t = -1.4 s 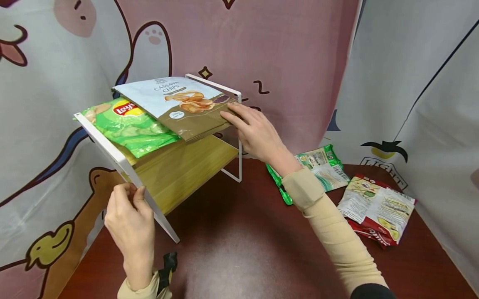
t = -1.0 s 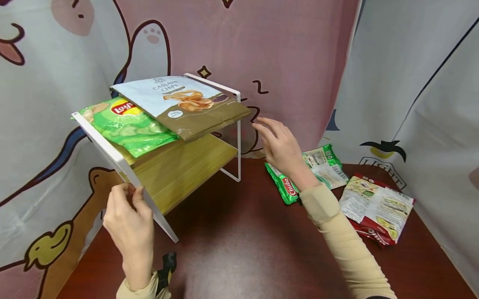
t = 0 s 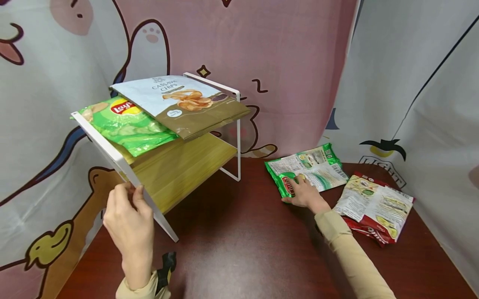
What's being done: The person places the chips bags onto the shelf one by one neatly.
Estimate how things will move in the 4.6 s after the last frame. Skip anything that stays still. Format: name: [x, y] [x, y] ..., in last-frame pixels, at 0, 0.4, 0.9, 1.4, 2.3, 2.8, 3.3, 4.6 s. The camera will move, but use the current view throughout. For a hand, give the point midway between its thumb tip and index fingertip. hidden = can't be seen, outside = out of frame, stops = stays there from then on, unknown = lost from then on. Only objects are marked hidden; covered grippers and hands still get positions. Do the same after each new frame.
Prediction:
green Chuba cassava chips bag: [307, 170] [307, 170] [307, 170] [307, 172] [292, 155] [287, 174] [283, 190] [279, 195]
right hand: [290, 188] [293, 189] [296, 189] [298, 184] [316, 158] unknown

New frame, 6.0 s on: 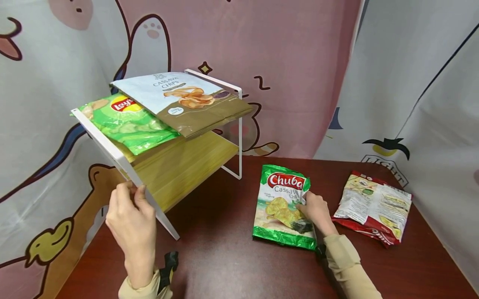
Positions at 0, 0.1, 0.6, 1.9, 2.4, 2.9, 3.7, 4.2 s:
green Chuba cassava chips bag: [284, 207] [284, 207] [280, 199] [199, 190] [183, 182] [186, 182] [182, 181] [175, 175]
right hand: [306, 204] [305, 201] [303, 190] [218, 168] [198, 159] [214, 160] [225, 176] [215, 168]

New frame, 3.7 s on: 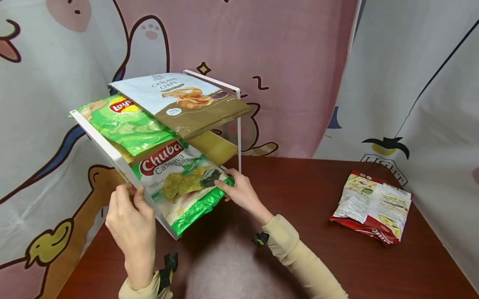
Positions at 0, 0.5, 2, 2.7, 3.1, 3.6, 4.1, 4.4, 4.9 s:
red and white Chuba cassava chips bag: [372, 207] [372, 207] [372, 207] [374, 206] [370, 207] [366, 205] [363, 206] [358, 205] [334, 191]
right hand: [224, 177] [214, 168] [308, 181] [340, 212] [339, 216] [343, 214] [341, 214] [342, 214] [340, 199]

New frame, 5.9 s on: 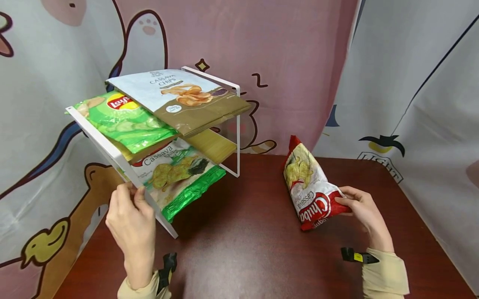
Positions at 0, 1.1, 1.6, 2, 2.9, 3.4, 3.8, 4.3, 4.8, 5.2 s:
red and white Chuba cassava chips bag: [308, 185] [320, 189] [322, 191] [320, 189] [292, 199] [293, 199] [295, 209] [296, 208] [291, 205] [280, 198]
right hand: [339, 195] [353, 196] [317, 207] [318, 206] [324, 203] [329, 204] [325, 199] [320, 210] [312, 198] [303, 188]

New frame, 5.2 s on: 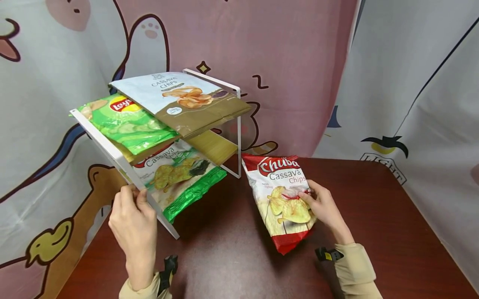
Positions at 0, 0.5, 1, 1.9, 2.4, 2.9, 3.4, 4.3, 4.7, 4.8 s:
red and white Chuba cassava chips bag: [281, 199] [258, 190] [232, 172] [209, 157] [211, 158] [210, 156] [205, 148] [209, 150] [204, 150] [203, 149]
right hand: [304, 189] [281, 174] [256, 157] [225, 137] [229, 145] [233, 141] [221, 128] [226, 159] stops

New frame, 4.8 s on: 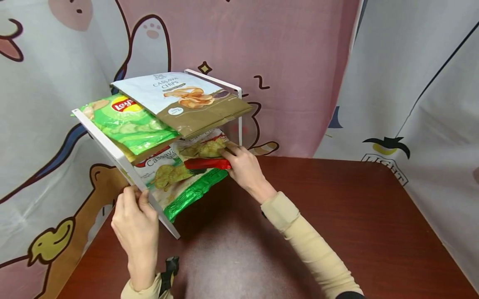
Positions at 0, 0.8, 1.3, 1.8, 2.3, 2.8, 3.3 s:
red and white Chuba cassava chips bag: [204, 149] [208, 141] [198, 152] [198, 153] [200, 146] [198, 146] hidden
right hand: [228, 157] [228, 143] [222, 155] [225, 160] [224, 149] [223, 156] unknown

